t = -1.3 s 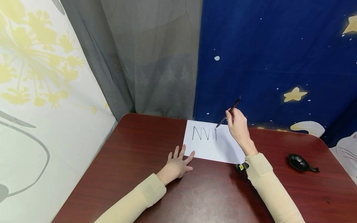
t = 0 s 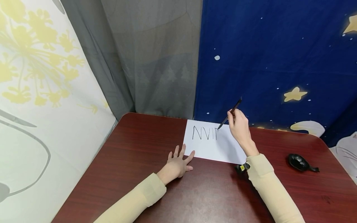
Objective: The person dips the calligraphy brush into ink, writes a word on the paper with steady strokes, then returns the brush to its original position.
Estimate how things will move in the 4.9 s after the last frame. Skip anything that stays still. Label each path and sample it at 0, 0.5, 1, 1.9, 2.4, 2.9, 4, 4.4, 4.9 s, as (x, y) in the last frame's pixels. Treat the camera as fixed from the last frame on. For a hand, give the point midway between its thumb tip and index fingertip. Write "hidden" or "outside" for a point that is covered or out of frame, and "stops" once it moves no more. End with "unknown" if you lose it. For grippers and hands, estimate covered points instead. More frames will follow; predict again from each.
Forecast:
dark calligraphy brush: (230, 113) (231, 114) (231, 114) (232, 115) (232, 116) (231, 116) (227, 118) (226, 118) (224, 119)
right hand: (226, 113) (227, 113) (228, 113) (228, 114) (228, 115) (227, 116) (223, 118) (221, 118) (220, 118)

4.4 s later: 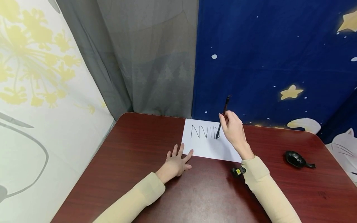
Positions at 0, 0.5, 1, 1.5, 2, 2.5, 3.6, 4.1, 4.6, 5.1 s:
dark calligraphy brush: (223, 117) (221, 118) (226, 115) (237, 108) (238, 111) (236, 114) stops
right hand: (219, 117) (217, 117) (223, 113) (233, 108) (235, 110) (232, 113) stops

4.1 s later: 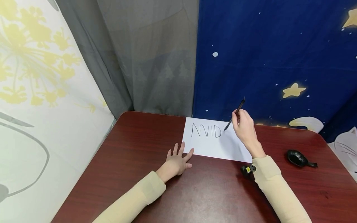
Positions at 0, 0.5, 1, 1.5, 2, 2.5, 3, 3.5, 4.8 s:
dark calligraphy brush: (235, 114) (235, 115) (235, 115) (235, 116) (236, 116) (243, 110) (245, 110) (244, 112) (242, 114)
right hand: (231, 113) (232, 114) (232, 114) (232, 115) (233, 114) (239, 109) (241, 111) (240, 112) (238, 113)

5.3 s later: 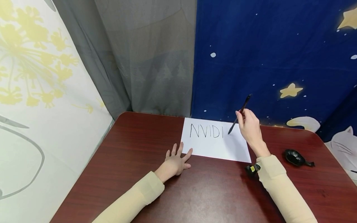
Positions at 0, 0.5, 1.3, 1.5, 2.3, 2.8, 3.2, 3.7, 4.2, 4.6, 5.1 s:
dark calligraphy brush: (239, 114) (238, 115) (245, 110) (247, 110) (245, 114) (245, 115) (245, 115) (246, 116) (247, 116) stops
right hand: (236, 113) (234, 114) (241, 109) (243, 110) (242, 113) (242, 114) (242, 114) (243, 115) (244, 115) stops

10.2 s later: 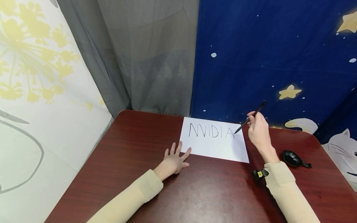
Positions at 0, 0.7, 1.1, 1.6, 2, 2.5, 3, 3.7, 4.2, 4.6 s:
dark calligraphy brush: (250, 117) (258, 112) (265, 108) (272, 107) (282, 107) (300, 104) (317, 102) (338, 105) (350, 109) (356, 111)
right hand: (248, 114) (256, 109) (261, 105) (267, 104) (277, 102) (294, 101) (309, 99) (338, 97) (346, 102) (350, 105)

